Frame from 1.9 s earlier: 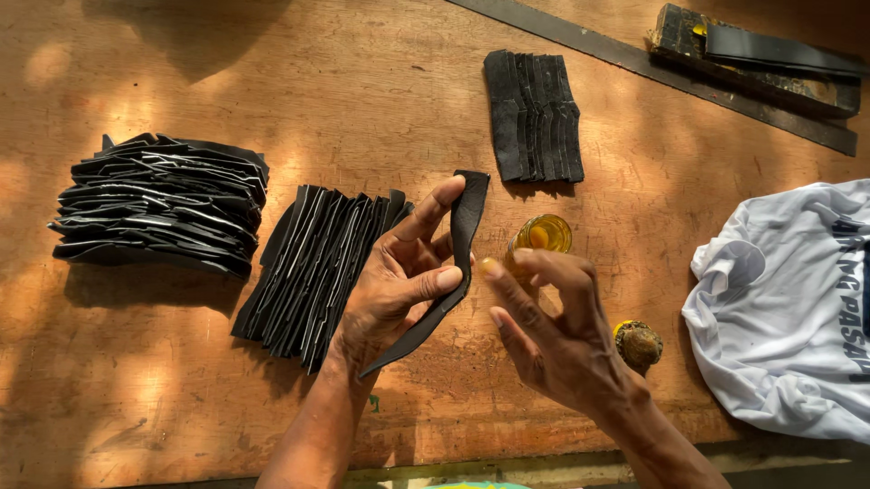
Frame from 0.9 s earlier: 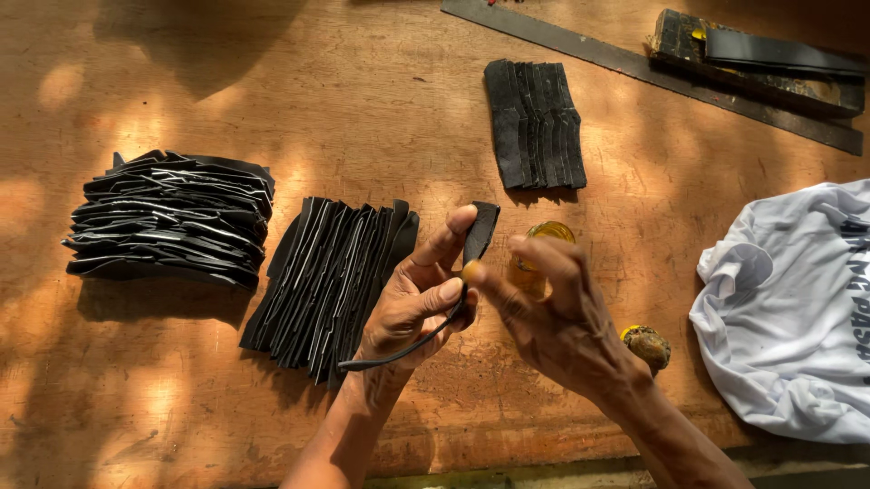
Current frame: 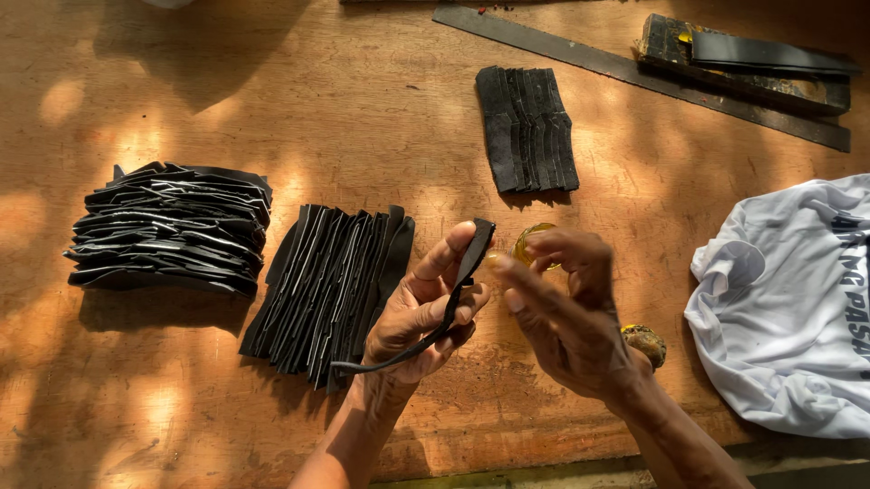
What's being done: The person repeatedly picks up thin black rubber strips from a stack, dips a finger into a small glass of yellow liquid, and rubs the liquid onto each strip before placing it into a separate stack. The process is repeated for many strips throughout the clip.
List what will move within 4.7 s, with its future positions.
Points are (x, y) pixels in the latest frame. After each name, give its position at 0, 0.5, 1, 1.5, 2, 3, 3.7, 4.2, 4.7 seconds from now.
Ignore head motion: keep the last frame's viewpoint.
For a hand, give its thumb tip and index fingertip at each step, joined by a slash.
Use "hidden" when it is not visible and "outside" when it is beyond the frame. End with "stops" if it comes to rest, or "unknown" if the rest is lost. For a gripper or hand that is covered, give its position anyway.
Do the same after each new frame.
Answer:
thin black rubber strip: (450, 307) (457, 299) (457, 281) (446, 279) (455, 285) (476, 281) (463, 253) (459, 237) (455, 232)
left hand: (446, 304)/(467, 231) (456, 299)/(468, 221) (455, 287)/(456, 190) (438, 274)/(443, 244) (448, 291)/(451, 243) (466, 311)/(473, 233) (456, 315)/(450, 196) (457, 304)/(446, 180) (457, 294)/(442, 177)
right hand: (505, 293)/(487, 275) (493, 291)/(492, 243) (490, 318)/(462, 302) (551, 308)/(543, 253) (560, 303)/(559, 266) (498, 345)/(501, 266) (492, 356)/(478, 312) (495, 338)/(495, 293) (479, 356)/(467, 339)

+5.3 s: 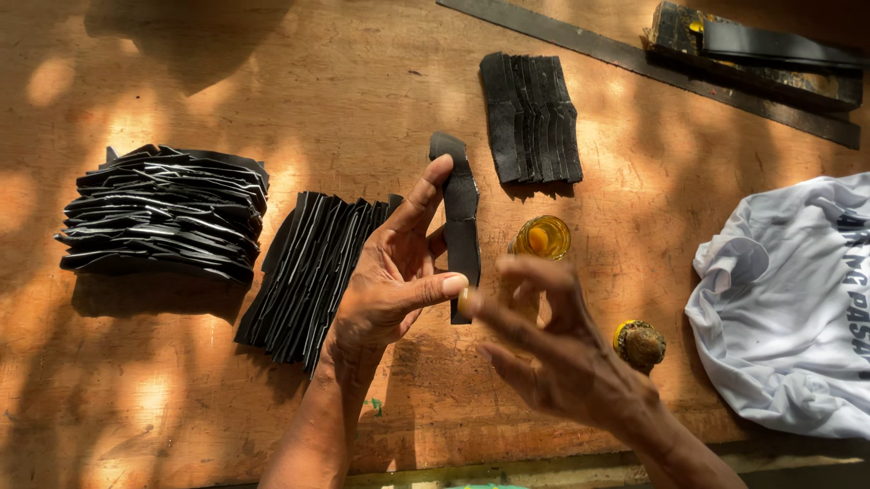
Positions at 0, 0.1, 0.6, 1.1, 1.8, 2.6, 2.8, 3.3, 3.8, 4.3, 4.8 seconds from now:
thin black rubber strip: (461, 224) (454, 225) (472, 244) (481, 259) (519, 341) (495, 230) (494, 214) (491, 122) (492, 126) (496, 130) (496, 116)
left hand: (459, 288)/(447, 164) (460, 284)/(444, 165) (459, 300)/(460, 183) (457, 320)/(470, 208) (449, 388)/(514, 315) (472, 238)/(462, 185) (494, 232)/(474, 162) (490, 145)/(487, 93) (487, 157)/(482, 110) (509, 204)/(489, 115) (509, 196)/(504, 90)
right hand: (478, 346)/(467, 305) (489, 366)/(463, 353) (479, 327)/(478, 293) (489, 299)/(468, 275) (605, 262)/(585, 165) (507, 311)/(538, 276) (494, 299)/(518, 260) (613, 272)/(686, 216) (584, 233)/(620, 169) (585, 206)/(598, 140) (577, 269)/(598, 191)

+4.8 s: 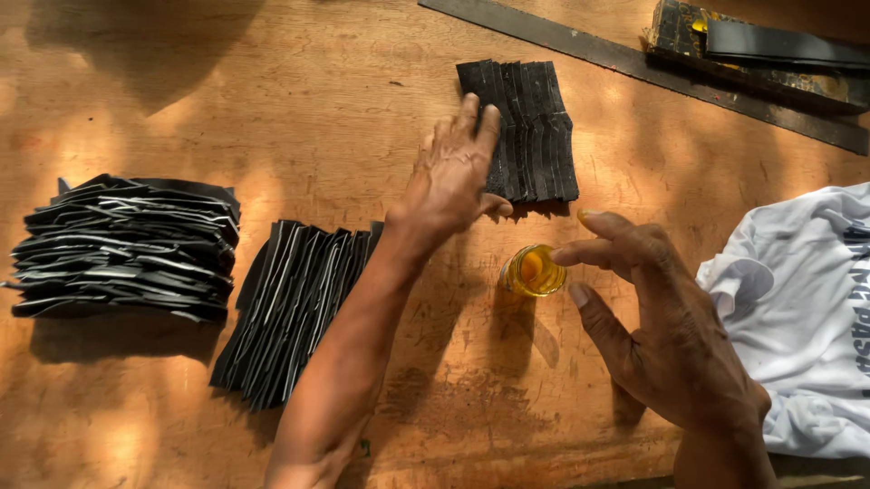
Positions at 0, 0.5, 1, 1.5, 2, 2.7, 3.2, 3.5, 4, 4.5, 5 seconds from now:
thin black rubber strip: hidden (380, 310) (382, 308) (400, 320) (426, 332) (433, 379) (442, 370) (439, 362) (436, 344) (435, 354) (440, 382)
small glass of yellow liquid: (534, 272) (524, 263) (502, 279) stops
left hand: (500, 204)/(493, 91) (397, 253)/(386, 213) (378, 245)/(386, 245) (405, 299)/(405, 253) (431, 301)/(426, 240) (445, 328)/(462, 260) (447, 328)/(461, 244) (441, 325)/(453, 232) (438, 309)/(444, 221) (439, 320)/(450, 231) (442, 351)/(461, 259)
right hand: (573, 294)/(596, 217) (513, 284)/(563, 192) (502, 316)/(518, 228) (508, 317)/(508, 280) (571, 315)/(609, 259) (491, 360)/(484, 308) (485, 365)/(478, 300) (478, 356)/(467, 309) (481, 350)/(458, 347) (491, 324)/(472, 297) (501, 285)/(492, 241)

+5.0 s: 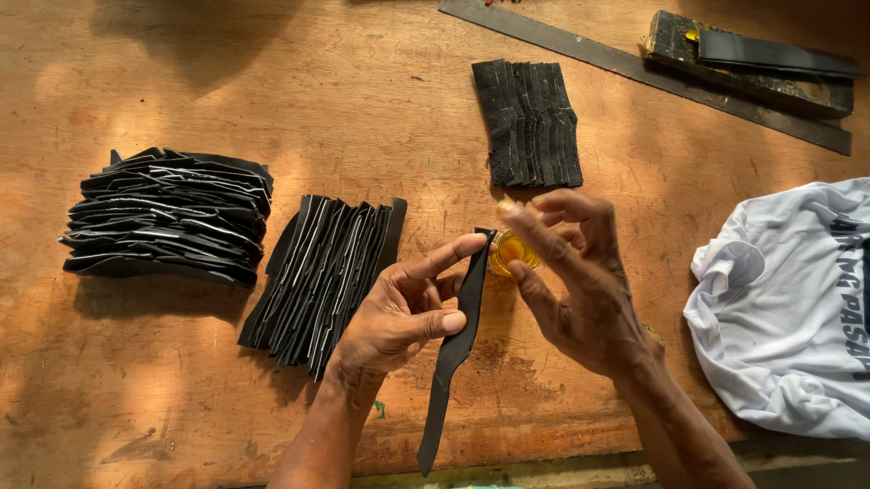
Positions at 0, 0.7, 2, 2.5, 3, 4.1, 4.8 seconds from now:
thin black rubber strip: (455, 348) (445, 334) (433, 290) (444, 283) (457, 275) (452, 256) (441, 230)
left hand: (457, 323)/(475, 242) (448, 302)/(460, 223) (427, 283)/(430, 255) (435, 294)/(437, 247) (450, 297)/(458, 234) (446, 299)/(446, 207) (445, 276)/(426, 182)
right hand: (512, 267)/(505, 220) (485, 325)/(463, 294) (522, 305)/(515, 263) (551, 310)/(557, 273) (481, 346)/(480, 261) (480, 345)/(465, 326) (494, 317)/(464, 313)

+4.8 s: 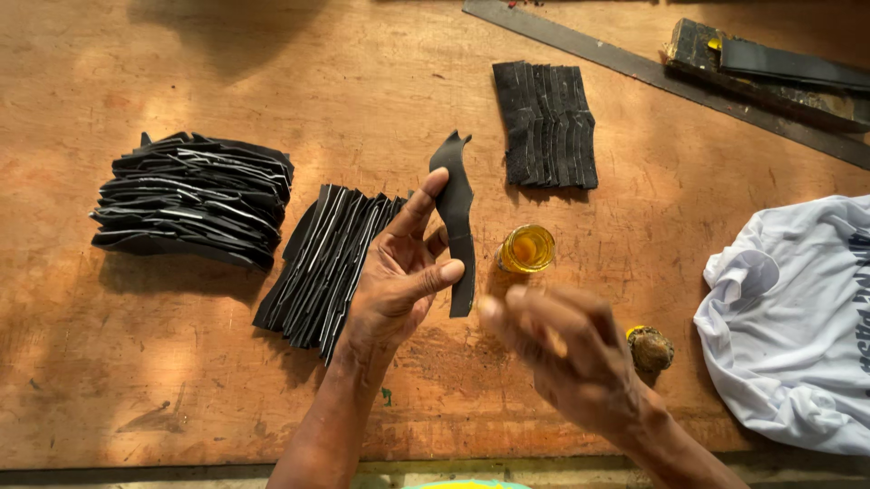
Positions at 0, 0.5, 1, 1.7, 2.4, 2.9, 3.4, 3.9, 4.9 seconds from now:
thin black rubber strip: (458, 227) (459, 227) (469, 248) (473, 251) (462, 239) (460, 230) (460, 277) (486, 191) (511, 139)
left hand: (460, 272)/(445, 179) (458, 268)/(447, 181) (459, 291)/(464, 202) (460, 299)/(466, 210) (454, 276)/(457, 194) (454, 268)/(447, 188) (445, 284)/(477, 252) (473, 209)/(470, 185) (501, 168)/(500, 134)
right hand: (505, 315)/(477, 309) (493, 335)/(467, 325) (523, 251)/(501, 231) (518, 267)/(477, 253) (498, 320)/(471, 299) (494, 334)/(451, 334) (524, 268)/(552, 182) (513, 266)/(557, 186) (551, 294)/(603, 207)

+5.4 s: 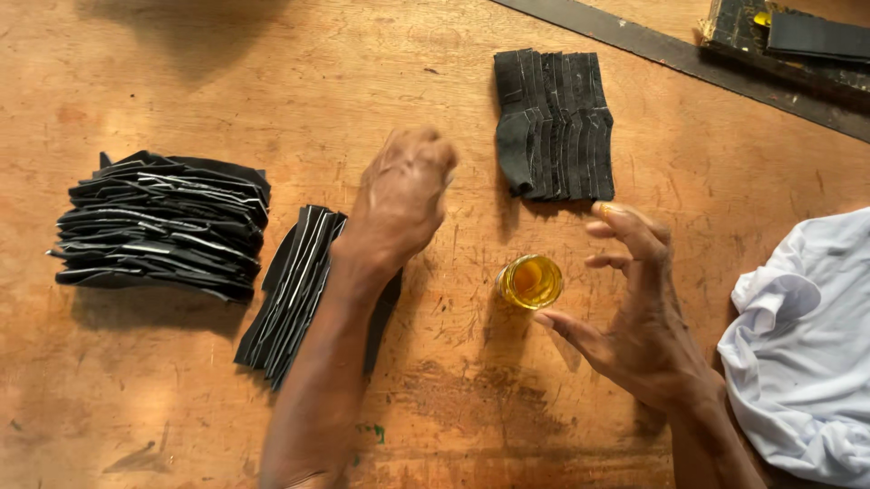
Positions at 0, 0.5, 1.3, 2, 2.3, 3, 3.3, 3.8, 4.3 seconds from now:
thin black rubber strip: (386, 306) (390, 324) (414, 361) (432, 424) (423, 465) (386, 466) (379, 455) (369, 481) outside
small glass of yellow liquid: (530, 283) (507, 269) stops
left hand: (430, 182)/(437, 187) (422, 234)/(426, 215) (437, 293)/(439, 240) (456, 315)/(477, 245) (453, 326)/(477, 235) (452, 313)/(465, 205) (449, 305)/(459, 198) (453, 314)/(466, 202) (455, 329)/(476, 220)
right hand: (542, 317)/(611, 218) (482, 294)/(543, 203) (533, 305)/(525, 254) (495, 346)/(506, 250) (495, 345)/(503, 251) (495, 350)/(479, 296) (505, 346)/(474, 328) (516, 297)/(496, 270) (506, 290)/(485, 269)

